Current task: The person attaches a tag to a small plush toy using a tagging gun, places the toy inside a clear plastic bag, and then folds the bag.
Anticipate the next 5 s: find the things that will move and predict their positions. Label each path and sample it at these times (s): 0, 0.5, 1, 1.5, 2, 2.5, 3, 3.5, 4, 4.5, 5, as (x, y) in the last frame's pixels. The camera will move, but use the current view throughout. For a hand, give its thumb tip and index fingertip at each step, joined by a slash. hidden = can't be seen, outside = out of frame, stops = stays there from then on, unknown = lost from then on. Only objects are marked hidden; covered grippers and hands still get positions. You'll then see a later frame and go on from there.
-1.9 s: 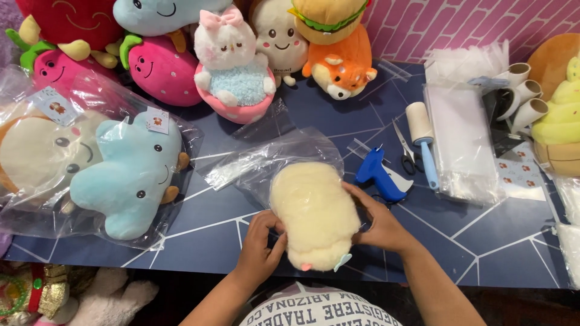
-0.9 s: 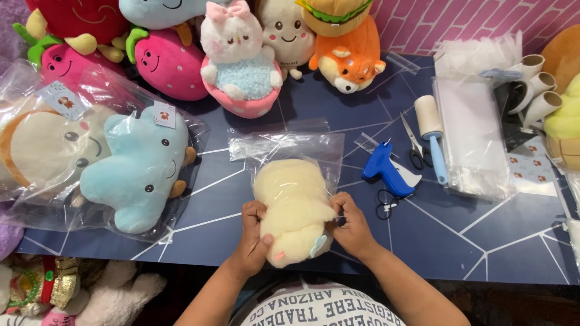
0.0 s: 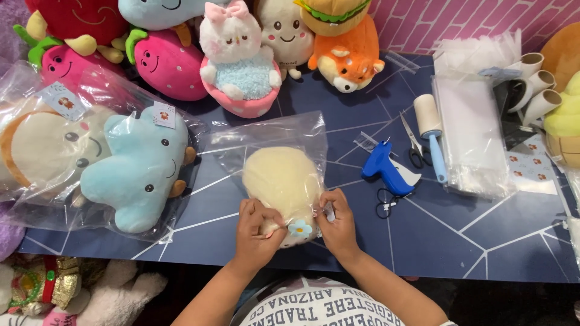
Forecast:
cream plush toy with blue flower: (283, 192) (279, 191) (286, 177) (276, 174) (254, 167) (264, 166) (269, 165) (269, 158) (274, 163) (268, 163) (277, 193)
clear plastic bag: (276, 168) (271, 169) (280, 160) (267, 164) (263, 178) (273, 180) (280, 182) (284, 178) (301, 174) (295, 171) (292, 193)
left hand: (281, 224)/(282, 222) (253, 231)/(238, 203) (267, 222)/(257, 210) (257, 220)/(252, 203) (298, 260)/(304, 233) (322, 242)/(316, 202) (288, 191)/(270, 154) (302, 207)/(295, 175) (294, 149)/(288, 136) (195, 138)/(189, 139) (185, 175)/(185, 181)
right hand: (317, 208)/(320, 209) (322, 220)/(318, 174) (321, 214)/(332, 178) (312, 210)/(329, 152) (298, 186)/(307, 166) (311, 183)/(307, 168) (304, 201)/(313, 151) (314, 188)/(318, 151) (408, 183)/(403, 172) (351, 235)/(341, 228) (397, 249)/(390, 237)

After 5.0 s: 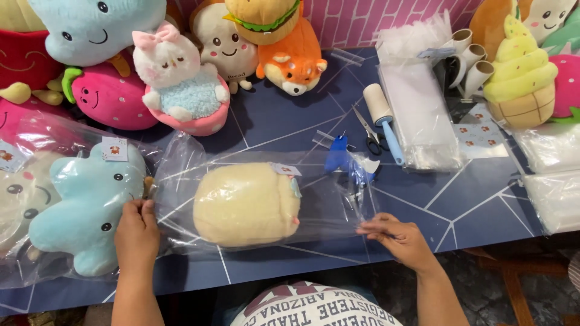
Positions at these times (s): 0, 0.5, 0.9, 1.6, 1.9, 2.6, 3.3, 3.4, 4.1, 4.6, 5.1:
cream plush toy with blue flower: (246, 204) (256, 208) (257, 202) (255, 201) (254, 206) (275, 174) (268, 143) (270, 158) (272, 177) stops
clear plastic bag: (260, 201) (271, 209) (271, 205) (278, 199) (276, 200) (295, 140) (273, 157) (282, 193) (282, 205) (278, 203) (280, 199)
left hand: (148, 203)/(151, 209) (167, 155)/(170, 167) (153, 158)/(152, 165) (279, 155)/(260, 136) (277, 159)/(256, 158) (248, 143)/(239, 138) (217, 175)/(210, 154) (226, 201)/(234, 200) (230, 271)/(247, 269) (240, 279)/(248, 267) (242, 288)/(255, 278)
right hand: (369, 235)/(360, 225) (357, 171)/(364, 142) (355, 148)/(355, 143) (347, 255)/(328, 243) (314, 238)/(298, 224) (325, 163)/(324, 156) (333, 142)/(323, 143) (336, 182)/(326, 178) (337, 265)/(334, 262) (335, 270)/(322, 263) (344, 272)/(331, 265)

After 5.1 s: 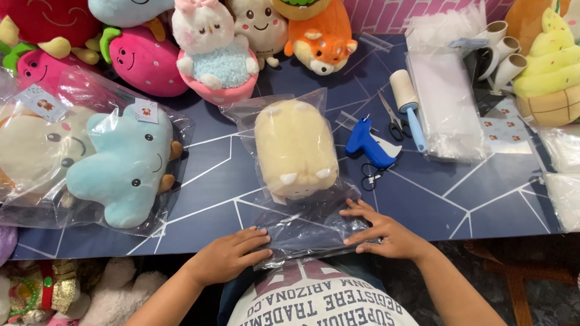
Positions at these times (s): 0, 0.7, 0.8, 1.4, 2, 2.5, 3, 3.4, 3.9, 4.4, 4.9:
clear plastic bag: (296, 177) (293, 168) (294, 168) (294, 170) (294, 171) (293, 166) (292, 165) (292, 163) (292, 162) (294, 160) (294, 156)
left hand: (255, 257)/(269, 248) (253, 240)/(264, 236) (252, 236)/(261, 237) (258, 230)/(253, 234) (260, 227)/(251, 229) (260, 228)/(267, 236) (265, 240)/(261, 229) (258, 224)/(254, 226) (259, 220)/(251, 227) (272, 229)/(294, 220) (291, 212)/(294, 210)
right hand: (355, 250)/(343, 242) (360, 223)/(344, 226) (360, 218)/(345, 225) (350, 215)/(349, 212) (351, 211)/(352, 208) (355, 219)/(348, 213) (357, 218)/(351, 215) (355, 206)/(350, 206) (345, 206)/(342, 205) (326, 220)/(326, 207) (333, 208)/(328, 207)

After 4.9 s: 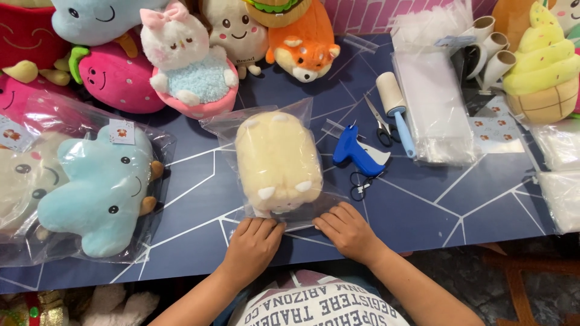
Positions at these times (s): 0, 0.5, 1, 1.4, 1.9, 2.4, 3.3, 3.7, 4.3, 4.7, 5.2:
cream plush toy with blue flower: (277, 162) (273, 157) (275, 165) (277, 173) (280, 177) (277, 178) (271, 155) stops
clear plastic bag: (278, 169) (277, 164) (278, 171) (280, 180) (284, 187) (281, 188) (276, 171) (277, 167) (278, 170) (275, 173) (272, 177)
left hand: (278, 227)/(282, 225) (276, 222)/(278, 213) (283, 240)/(280, 228) (281, 242)/(276, 240) (288, 248)/(284, 249) (281, 249)/(289, 250) (271, 225)/(280, 226) (272, 222)/(279, 222) (272, 255)/(280, 257) (276, 225)/(274, 244) (268, 230)/(279, 232)
right hand: (321, 222)/(316, 221) (321, 209)/(316, 209) (324, 215)/(319, 215) (335, 255)/(323, 221) (396, 154)/(394, 148) (387, 120)/(384, 119) (381, 176)/(378, 174) (317, 242)/(308, 247) (310, 220)/(298, 240) (305, 223)/(305, 251) (483, 109)/(467, 116)

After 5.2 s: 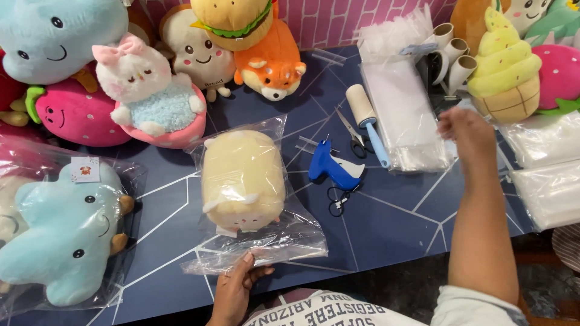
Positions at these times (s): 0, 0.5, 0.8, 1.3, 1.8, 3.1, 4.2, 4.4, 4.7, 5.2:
cream plush toy with blue flower: (243, 180) (243, 180) (243, 180) (243, 180) (243, 180) (243, 180) (243, 180) (243, 180) (245, 180) (231, 205)
clear plastic bag: (250, 198) (249, 197) (249, 198) (249, 196) (247, 198) (243, 200) (245, 199) (245, 199) (246, 198) (229, 228)
left hand: (249, 255)/(262, 255) (248, 257)/(261, 252) (248, 257)/(261, 251) (249, 255)/(262, 248) (250, 254)/(266, 248) (255, 251)/(269, 247) (253, 255)/(268, 247) (242, 253)/(264, 247) (243, 255)/(260, 251) (207, 273)/(227, 255)
right hand: (450, 115)/(437, 123) (451, 74)/(441, 96) (464, 80)/(459, 94) (452, 97)/(448, 115) (464, 99)/(462, 117) (260, 250)/(231, 226) (254, 251)/(258, 241) (254, 255)/(255, 237) (275, 249)/(270, 234) (270, 184)/(258, 176)

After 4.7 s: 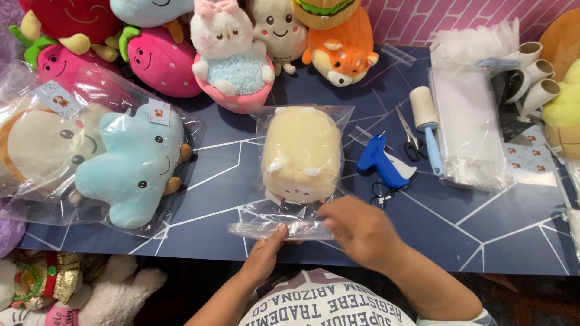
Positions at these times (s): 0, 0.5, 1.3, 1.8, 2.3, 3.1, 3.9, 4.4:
cream plush toy with blue flower: (301, 155) (285, 175) (208, 175) (174, 168) (175, 154) (181, 154) stops
clear plastic bag: (299, 172) (281, 195) (173, 162) (127, 157) (137, 142) (141, 145) stops
left hand: (283, 225)/(296, 226) (249, 232)/(264, 222) (227, 216)/(166, 184) (204, 191)/(138, 201) (199, 180)/(144, 188) (268, 217)/(269, 214) (297, 181)/(287, 155) (295, 187)/(287, 161)
right hand: (326, 223)/(321, 208) (322, 165)/(320, 152) (247, 188)/(236, 141) (212, 195)/(215, 155) (213, 185)/(217, 139) (279, 179)/(278, 147) (324, 188)/(332, 160) (327, 179)/(337, 154)

